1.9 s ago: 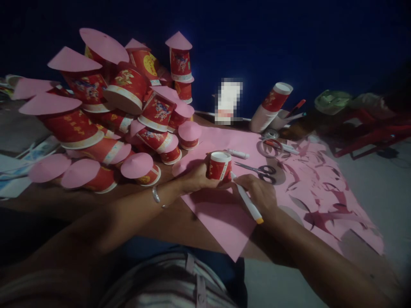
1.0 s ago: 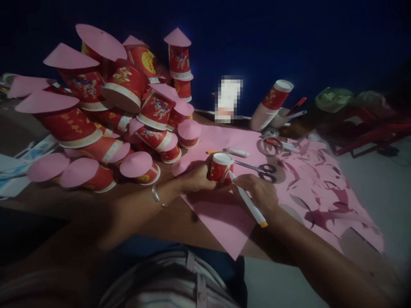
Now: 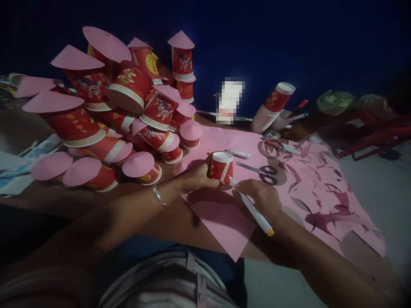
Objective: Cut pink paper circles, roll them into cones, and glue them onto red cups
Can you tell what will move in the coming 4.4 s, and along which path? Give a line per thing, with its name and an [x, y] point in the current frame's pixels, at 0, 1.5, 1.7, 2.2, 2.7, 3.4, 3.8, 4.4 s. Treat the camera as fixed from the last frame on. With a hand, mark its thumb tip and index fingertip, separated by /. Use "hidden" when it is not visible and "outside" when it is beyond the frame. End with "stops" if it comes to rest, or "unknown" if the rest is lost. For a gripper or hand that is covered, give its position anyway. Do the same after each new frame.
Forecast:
white marker with orange end: [255, 211] [247, 208] [244, 209] [254, 208] [245, 206] [253, 203] [255, 200] [254, 204]
right hand: [234, 189]/[233, 191] [230, 196]/[230, 189] [228, 197]/[227, 191] [235, 189]/[235, 188] [232, 192]/[228, 187] [235, 185]/[235, 183] [237, 181]/[237, 181] [235, 184]/[235, 186]

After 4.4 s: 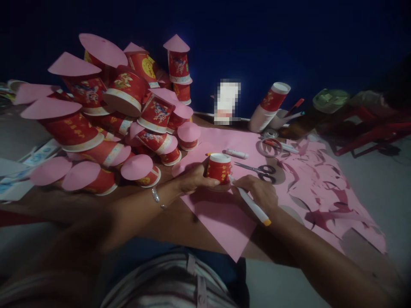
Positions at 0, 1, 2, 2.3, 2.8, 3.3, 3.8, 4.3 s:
white marker with orange end: [252, 204] [242, 207] [240, 209] [241, 208] [248, 205] [249, 205] [242, 209] [248, 205]
right hand: [233, 184]/[233, 186] [230, 192]/[226, 188] [227, 194]/[225, 193] [229, 192]/[226, 191] [231, 187]/[231, 186] [232, 187]/[232, 186] [232, 198]/[225, 192] [231, 188]/[231, 185]

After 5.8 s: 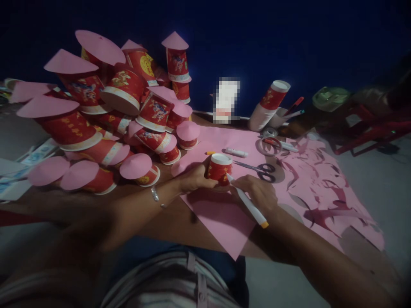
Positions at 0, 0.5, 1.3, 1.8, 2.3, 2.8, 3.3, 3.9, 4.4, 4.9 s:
red paper cup with gold print: [220, 169] [219, 168] [221, 166] [219, 166] [219, 167] [215, 165] [216, 166] [218, 168] [220, 180] [220, 180]
white marker with orange end: [250, 204] [248, 207] [247, 206] [245, 208] [244, 210] [254, 188] [257, 178] [252, 170] [238, 167] [250, 152]
left hand: [223, 186]/[226, 163] [221, 184]/[225, 163] [219, 178]/[226, 162] [221, 181]/[222, 169] [220, 180]/[223, 171] [216, 174]/[223, 166] [220, 180]/[224, 163] [226, 186]/[223, 161] [218, 194]/[226, 166] [207, 153]/[211, 155]
right hand: [231, 188]/[231, 186] [231, 188]/[229, 190] [229, 191]/[230, 187] [229, 196]/[227, 190] [229, 197]/[225, 190] [238, 180]/[239, 169] [242, 170]/[242, 161] [240, 169]/[240, 154] [233, 170]/[229, 154] [241, 148]/[243, 150]

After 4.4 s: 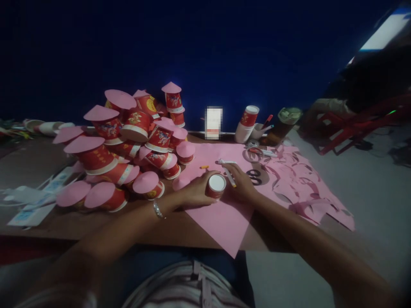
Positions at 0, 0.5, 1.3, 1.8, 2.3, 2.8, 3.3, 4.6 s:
white marker with orange end: [229, 175] [235, 163] [235, 163] [233, 150] [224, 155] stops
small orange marker cap: [204, 168] [209, 167] [216, 166] [219, 152] [218, 156] stops
small white glue tube: [225, 163] [225, 163] [225, 163] [221, 162] [217, 161] [213, 160] [223, 159] [213, 162]
left hand: [216, 199]/[220, 175] [203, 166]/[207, 167] [215, 167]/[215, 167] [206, 169]/[214, 163] [208, 172]/[214, 169] [214, 164]/[213, 158] [207, 169]/[212, 167] [216, 166]/[216, 162]
right hand: [225, 177]/[221, 164] [228, 159]/[231, 160] [226, 163]/[228, 168] [230, 152]/[231, 152] [223, 163]/[228, 165] [217, 164]/[214, 165] [226, 162]/[227, 159] [226, 159]/[224, 171]

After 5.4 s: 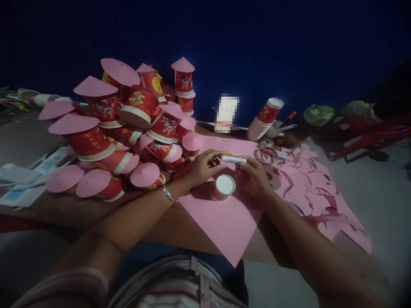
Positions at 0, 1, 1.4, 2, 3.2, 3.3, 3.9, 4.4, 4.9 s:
red paper cup with gold print: [223, 187] [219, 177] [219, 178] [219, 178] [221, 180] stops
small white glue tube: [233, 159] [249, 174] [248, 172] [248, 171] stops
left hand: [225, 164]/[226, 154] [224, 187]/[222, 167] [222, 187]/[222, 167] [224, 188]/[222, 167] [222, 190]/[226, 170] [222, 189]/[226, 170] [225, 194]/[224, 171] [223, 191]/[226, 169] [226, 193]/[227, 171]
right hand: [238, 161]/[238, 160] [235, 177]/[240, 174] [236, 174]/[241, 172] stops

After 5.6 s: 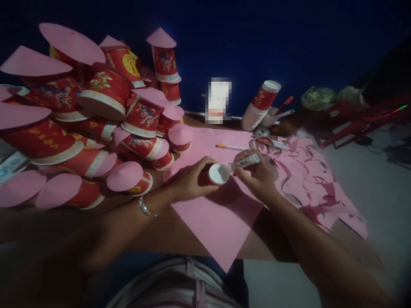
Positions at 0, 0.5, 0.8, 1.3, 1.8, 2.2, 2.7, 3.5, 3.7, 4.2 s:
small white glue tube: [247, 161] [250, 160] [248, 161] [246, 160] [248, 161] [246, 157] [253, 155] [247, 163] [246, 161] [251, 157]
right hand: [232, 166]/[239, 162] [234, 163]/[240, 162] [232, 166]/[238, 163] [232, 164]/[238, 162] [233, 164]/[239, 163] [232, 161]/[239, 159] [240, 158]/[242, 159] [231, 166]/[236, 166] [232, 165]/[236, 165] [234, 160]/[242, 160]

